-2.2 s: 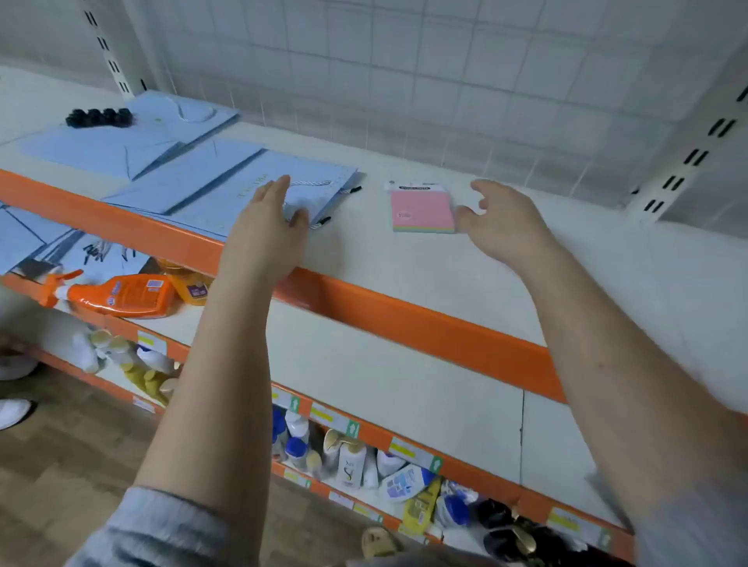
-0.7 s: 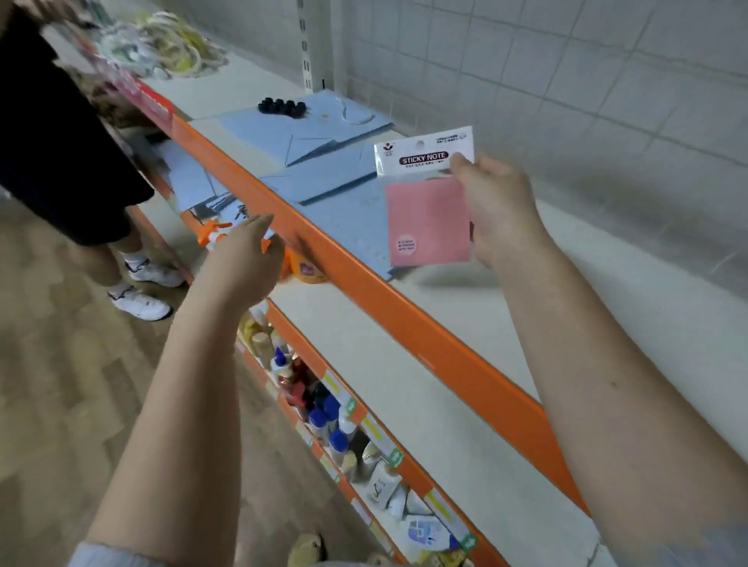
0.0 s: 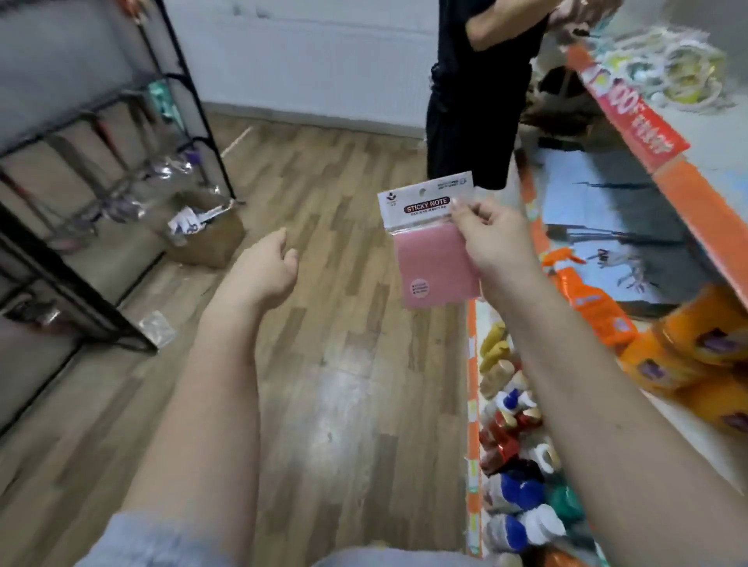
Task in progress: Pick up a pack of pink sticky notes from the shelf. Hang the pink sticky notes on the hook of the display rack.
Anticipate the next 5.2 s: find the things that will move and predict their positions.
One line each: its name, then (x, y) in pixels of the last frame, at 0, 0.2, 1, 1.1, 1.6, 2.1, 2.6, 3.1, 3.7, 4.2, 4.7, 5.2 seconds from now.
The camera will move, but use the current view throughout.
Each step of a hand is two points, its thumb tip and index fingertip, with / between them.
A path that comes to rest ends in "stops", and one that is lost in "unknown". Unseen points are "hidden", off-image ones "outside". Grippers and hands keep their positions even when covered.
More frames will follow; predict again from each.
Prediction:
pink sticky note pack: (432, 242) (280, 238) outside outside outside outside hidden hidden hidden hidden hidden hidden
left hand: (293, 245)/(281, 221) (121, 266)/(106, 248) outside outside unknown
right hand: (448, 196)/(442, 217) (282, 193)/(278, 211) outside outside outside outside unknown

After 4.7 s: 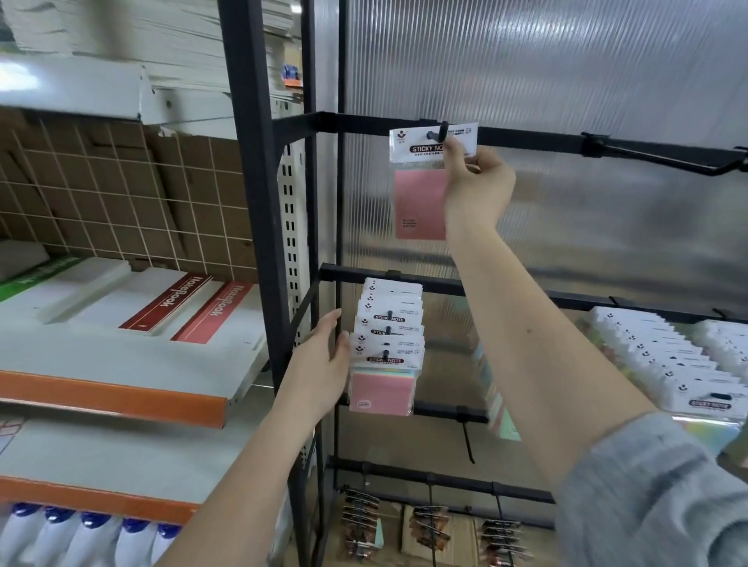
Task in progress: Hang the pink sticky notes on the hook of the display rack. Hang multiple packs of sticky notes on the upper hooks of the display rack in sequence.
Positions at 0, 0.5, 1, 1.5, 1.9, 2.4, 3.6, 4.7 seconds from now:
pink sticky note pack: (383, 378) (383, 378) (383, 378) (394, 377) (389, 394) (370, 418) (416, 330) (436, 196)
green-blue-yellow-pink striped sticky note pack: (507, 419) (507, 419) (507, 419) (507, 419) (507, 419) (539, 403) (598, 397) (573, 332)
left hand: (346, 330)/(339, 300) (342, 330)/(338, 306) (357, 349)/(352, 334) (371, 365)/(376, 360) (363, 363)/(370, 376) (342, 363)/(346, 390) (378, 256)/(383, 283) (405, 117)/(416, 163)
right hand: (450, 134)/(450, 169) (439, 132)/(460, 155) (502, 185)/(505, 194) (603, 357)/(601, 362) (608, 381)/(608, 373) (574, 387)/(588, 393) (619, 345)/(613, 373) (608, 284)/(593, 295)

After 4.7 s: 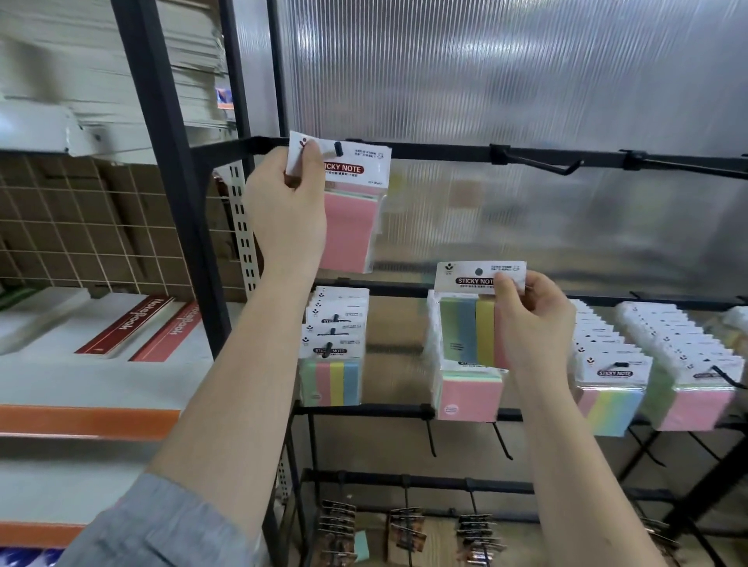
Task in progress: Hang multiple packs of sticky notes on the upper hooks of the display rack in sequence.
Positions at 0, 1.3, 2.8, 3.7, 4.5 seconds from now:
pink sticky note pack: (339, 205) (354, 188) stops
green-blue-yellow-pink striped sticky note pack: (479, 316) (484, 284) (582, 213) (506, 193) (498, 192)
left hand: (307, 139)/(317, 178) (348, 151)/(323, 154) (390, 295)/(394, 292) (397, 300)/(404, 297) (381, 301)/(391, 301)
right hand: (502, 271)/(491, 282) (504, 240)/(494, 247) (596, 160)/(600, 176) (517, 154)/(522, 158) (533, 216)/(534, 217)

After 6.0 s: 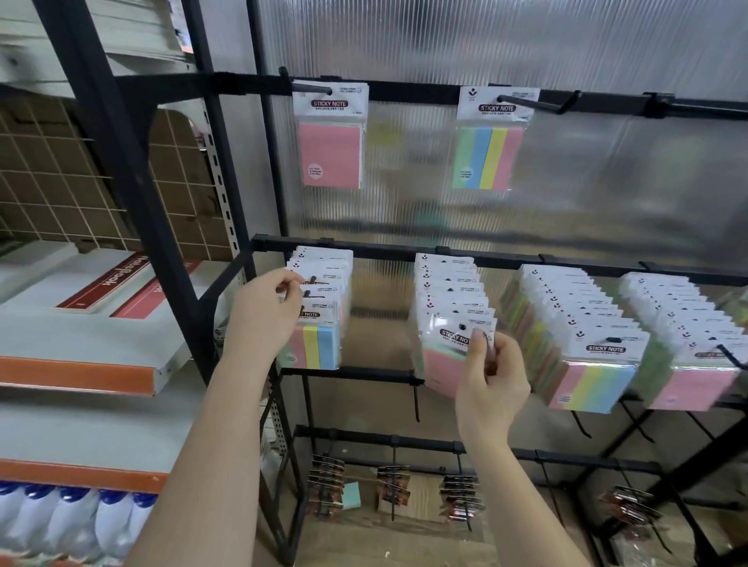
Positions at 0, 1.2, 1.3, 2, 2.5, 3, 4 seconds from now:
pink sticky note pack: (456, 357) (439, 349) (438, 350) (450, 318) (358, 208) (302, 148) (330, 140)
green-pink-yellow-blue striped sticky note pack: (311, 338) (301, 341) (302, 339) (286, 361) (246, 338) (227, 320) (254, 286)
left hand: (289, 277)/(300, 274) (289, 326)/(273, 334) (288, 328)/(280, 336) (258, 318)/(266, 334) (212, 296)/(226, 314) (189, 278)/(207, 298) (210, 244)/(228, 263)
right hand: (477, 333)/(471, 340) (475, 307)/(465, 336) (475, 308)/(464, 338) (468, 273)/(460, 308) (372, 140)/(394, 188) (304, 52)/(321, 111) (330, 84)/(350, 107)

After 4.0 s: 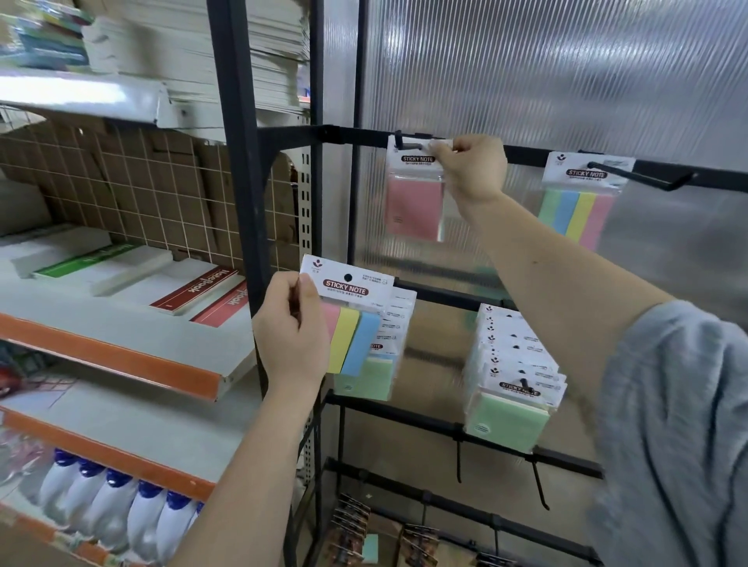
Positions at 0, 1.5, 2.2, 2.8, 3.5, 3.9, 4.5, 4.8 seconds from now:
green-pink-yellow-blue striped sticky note pack: (340, 318) (522, 277) (656, 230) (598, 216) (576, 204) stops
left hand: (302, 273)/(313, 292) (499, 226)/(500, 249) (653, 164)/(649, 182) (605, 167)/(596, 181) (575, 179)/(559, 158) (562, 223)/(546, 220) (517, 345)/(519, 345) (496, 379)/(496, 378)
right hand: (424, 141)/(441, 163) (630, 333)/(617, 338) (681, 381)/(669, 386) (686, 382)/(671, 389) (713, 382)/(697, 383) (728, 404)/(713, 397) outside (724, 451)/(742, 451)

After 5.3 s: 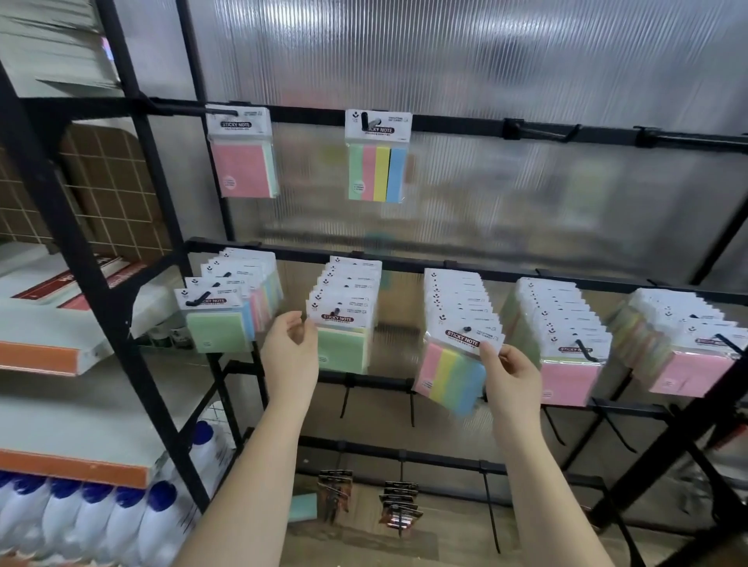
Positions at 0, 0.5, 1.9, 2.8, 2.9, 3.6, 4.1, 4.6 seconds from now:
pink-yellow-green-blue striped sticky note pack: (457, 368) (475, 354) (373, 174) (377, 161) stops
green sticky note pack: (339, 339) (348, 343) (259, 314) (266, 302) (275, 299) (356, 276) (480, 251) (548, 195)
left hand: (306, 318)/(301, 310) (325, 320)/(329, 325) (216, 279)/(238, 296) (221, 262)/(243, 290) (233, 259)/(251, 290) (337, 239)/(332, 275) (462, 202)/(461, 242) (549, 136)/(537, 168)
right hand: (483, 340)/(475, 357) (501, 312)/(488, 327) (389, 120)/(387, 147) (392, 122)/(402, 143) (391, 122)/(402, 139) (454, 187)/(452, 194) (570, 300)/(561, 309) (578, 337)/(567, 336)

